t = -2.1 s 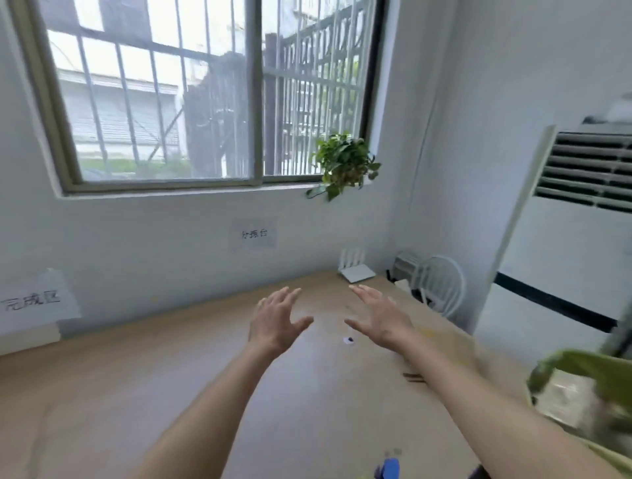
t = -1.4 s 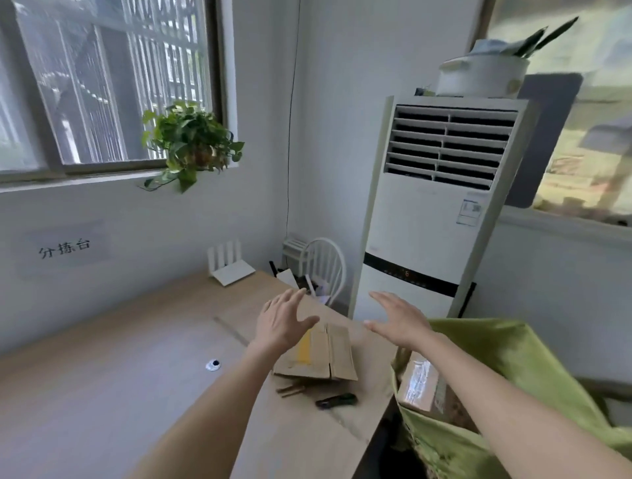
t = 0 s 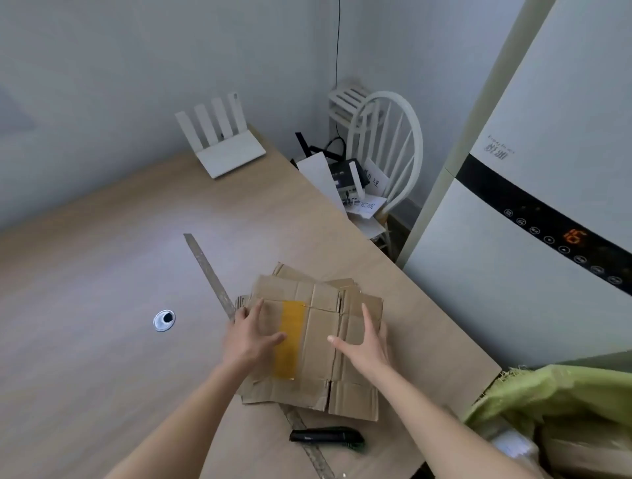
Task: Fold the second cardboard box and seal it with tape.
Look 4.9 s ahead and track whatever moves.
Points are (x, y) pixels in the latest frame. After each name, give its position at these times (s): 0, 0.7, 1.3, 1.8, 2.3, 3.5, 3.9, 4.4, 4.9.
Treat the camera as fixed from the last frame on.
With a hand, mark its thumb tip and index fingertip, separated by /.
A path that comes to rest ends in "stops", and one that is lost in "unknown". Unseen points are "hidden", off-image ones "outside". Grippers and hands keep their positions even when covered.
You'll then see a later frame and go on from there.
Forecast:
brown cardboard box with yellow tape patch: (310, 346) outside outside outside outside outside outside outside outside
left hand: (287, 331)/(261, 298) outside outside outside outside outside outside outside outside
right hand: (327, 337)/(366, 303) outside/(226, 373) outside outside outside outside outside outside outside

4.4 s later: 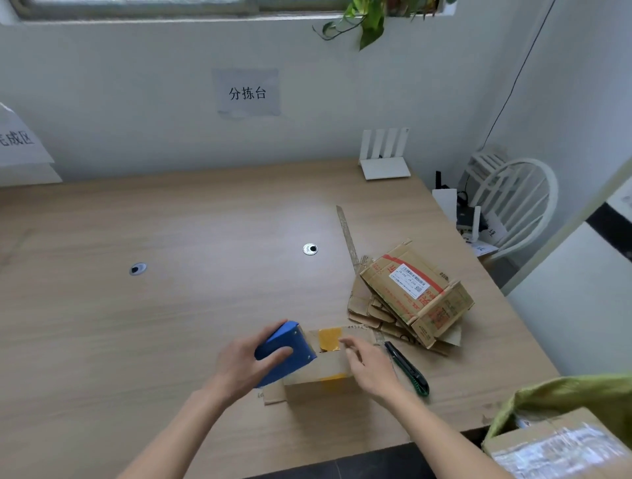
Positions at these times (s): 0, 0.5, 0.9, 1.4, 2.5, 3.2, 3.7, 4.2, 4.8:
brown cardboard box with yellow tape patch: (321, 364) (347, 368) (347, 368) (347, 368) (347, 368) (344, 364) (328, 358) (322, 362) (317, 363)
blue tape dispenser with yellowish roll: (279, 356) (316, 361) (318, 363) (314, 361) (323, 350) (322, 347) (275, 353) (225, 371) (238, 388)
left hand: (287, 349)/(287, 320) (330, 353)/(328, 326) (331, 359)/(332, 331) (331, 353)/(325, 324) (341, 339)/(337, 318) (340, 337)/(337, 318) (295, 343)/(290, 326) (249, 359)/(248, 347) (259, 377)/(243, 373)
right hand: (347, 347)/(338, 338) (348, 350)/(335, 348) (342, 351)/(335, 349) (358, 347)/(357, 351) (377, 353)/(379, 358) (371, 356)/(378, 311) (353, 379)/(346, 324) stops

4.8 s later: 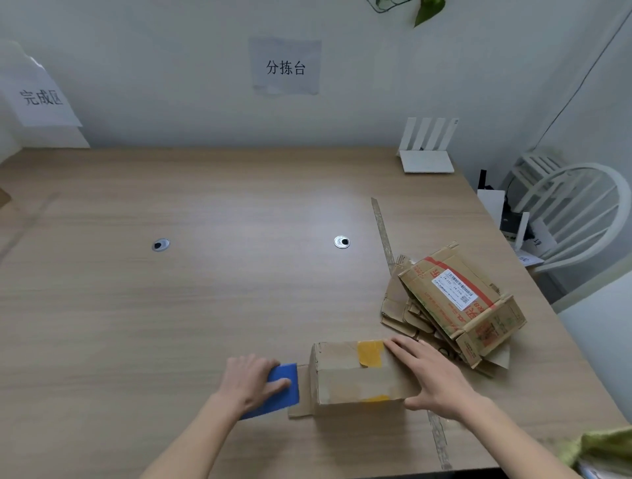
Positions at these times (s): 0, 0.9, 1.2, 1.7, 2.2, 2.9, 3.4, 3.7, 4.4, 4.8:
brown cardboard box with yellow tape patch: (359, 376) (363, 377) (353, 376) (350, 370) (331, 341) stops
blue tape dispenser with yellowish roll: (265, 390) (226, 395) (220, 400) (227, 400) (227, 400) (228, 398) (239, 411) (229, 358) (197, 318) (206, 325)
left hand: (288, 380)/(269, 372) (244, 420)/(239, 385) (262, 384)/(250, 368) (338, 380)/(330, 342) (341, 368)/(323, 334) (259, 438)/(245, 391) (234, 396)/(238, 370) (244, 349)/(238, 313) (224, 304)/(235, 258) (236, 312)/(247, 265)
right hand: (396, 399)/(386, 332) (300, 371)/(320, 339) (347, 364)/(371, 332) (371, 375)/(391, 344) (346, 363)/(344, 333) (351, 364)/(353, 331) (327, 368)/(324, 334) (288, 336)/(282, 318) (274, 286)/(269, 266) (276, 296)/(269, 284)

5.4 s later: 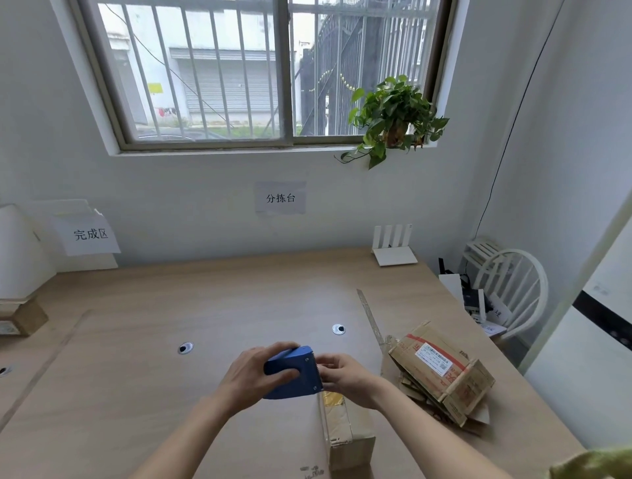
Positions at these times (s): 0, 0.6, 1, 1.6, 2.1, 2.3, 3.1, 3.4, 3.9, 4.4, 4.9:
blue tape dispenser with yellowish roll: (288, 373) (296, 358) (310, 347) (308, 337) (285, 347) (295, 348) (314, 340) (315, 340) (317, 343) (317, 343) (318, 351)
left hand: (296, 369)/(298, 347) (299, 358)/(303, 340) (312, 348)/(314, 333) (309, 339)/(310, 327) (289, 349)/(291, 338) (291, 358)/(295, 342) (304, 365)/(308, 347) (306, 365)/(310, 348) (309, 366)/(312, 349) (309, 367)/(314, 350) (311, 372)/(323, 356)
right hand: (312, 365)/(303, 363) (322, 359)/(316, 348) (323, 350)/(316, 347) (324, 339)/(318, 333) (330, 346)/(325, 346) (317, 351)/(316, 350) (325, 352)/(324, 346) (326, 349)/(324, 345) (326, 352)/(329, 350) (329, 343)/(328, 355) (320, 360)/(331, 362)

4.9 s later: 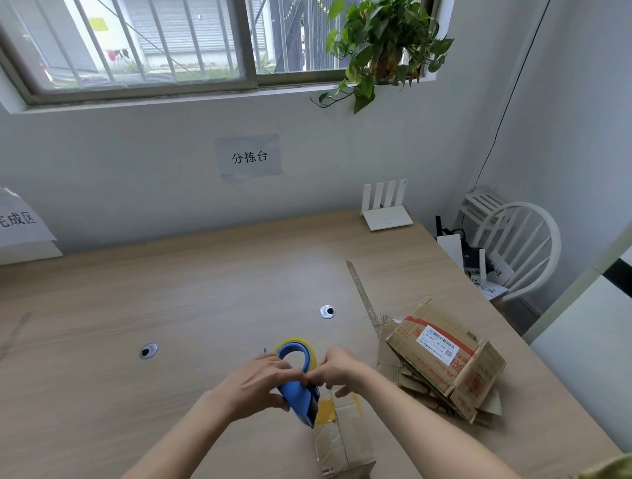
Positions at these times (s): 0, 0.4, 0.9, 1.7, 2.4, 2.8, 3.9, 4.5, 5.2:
blue tape dispenser with yellowish roll: (297, 381) (294, 393) (290, 392) (296, 406) (300, 414) (301, 416) (301, 423) (292, 403) (296, 395)
left hand: (291, 403)/(306, 379) (287, 410)/(303, 387) (281, 416)/(299, 395) (284, 430)/(304, 413) (284, 446)/(305, 433) (286, 446)/(308, 434) (286, 445)/(311, 432) (281, 439)/(297, 411) (289, 426)/(302, 401)
right hand: (303, 383)/(317, 383) (309, 386)/(315, 396) (311, 389)/(314, 393) (320, 412)/(323, 410) (326, 422)/(328, 422) (323, 421)/(325, 427) (333, 427)/(336, 416) (328, 405)/(329, 405) (322, 387)/(321, 394)

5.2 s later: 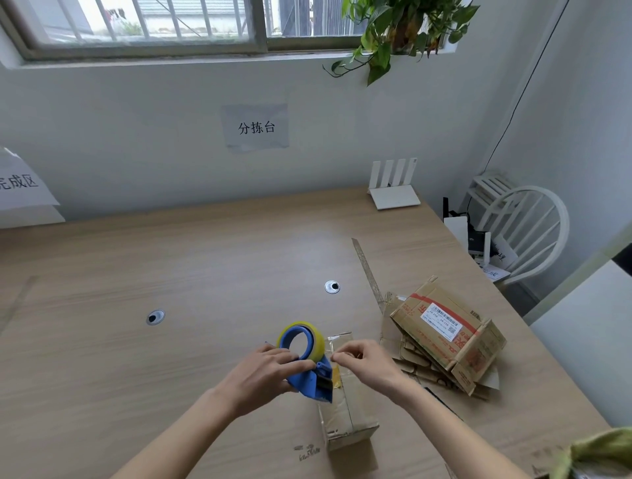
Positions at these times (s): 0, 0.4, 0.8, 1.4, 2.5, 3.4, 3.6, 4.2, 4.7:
brown cardboard box with yellow tape patch: (346, 393) (346, 393) (346, 393) (346, 393) (346, 393) (346, 393) (346, 393) (336, 382) (332, 382)
blue tape dispenser with yellowish roll: (306, 361) (309, 354) (306, 354) (279, 377) (299, 445) (303, 445) (300, 444) (293, 442) (277, 444)
left hand: (299, 390)/(312, 367) (299, 384)/(314, 358) (299, 387)/(314, 359) (282, 385)/(296, 360) (320, 437)/(314, 412) (319, 435)/(317, 418) (314, 435)/(314, 419) (306, 433)/(307, 415) (296, 437)/(286, 411)
right hand: (332, 354)/(331, 361) (330, 344)/(334, 351) (328, 354)/(330, 365) (352, 381)/(357, 389) (380, 417)/(391, 424) (377, 424)/(374, 416) (370, 426)/(376, 418) (322, 415)/(320, 381) (317, 423)/(322, 380)

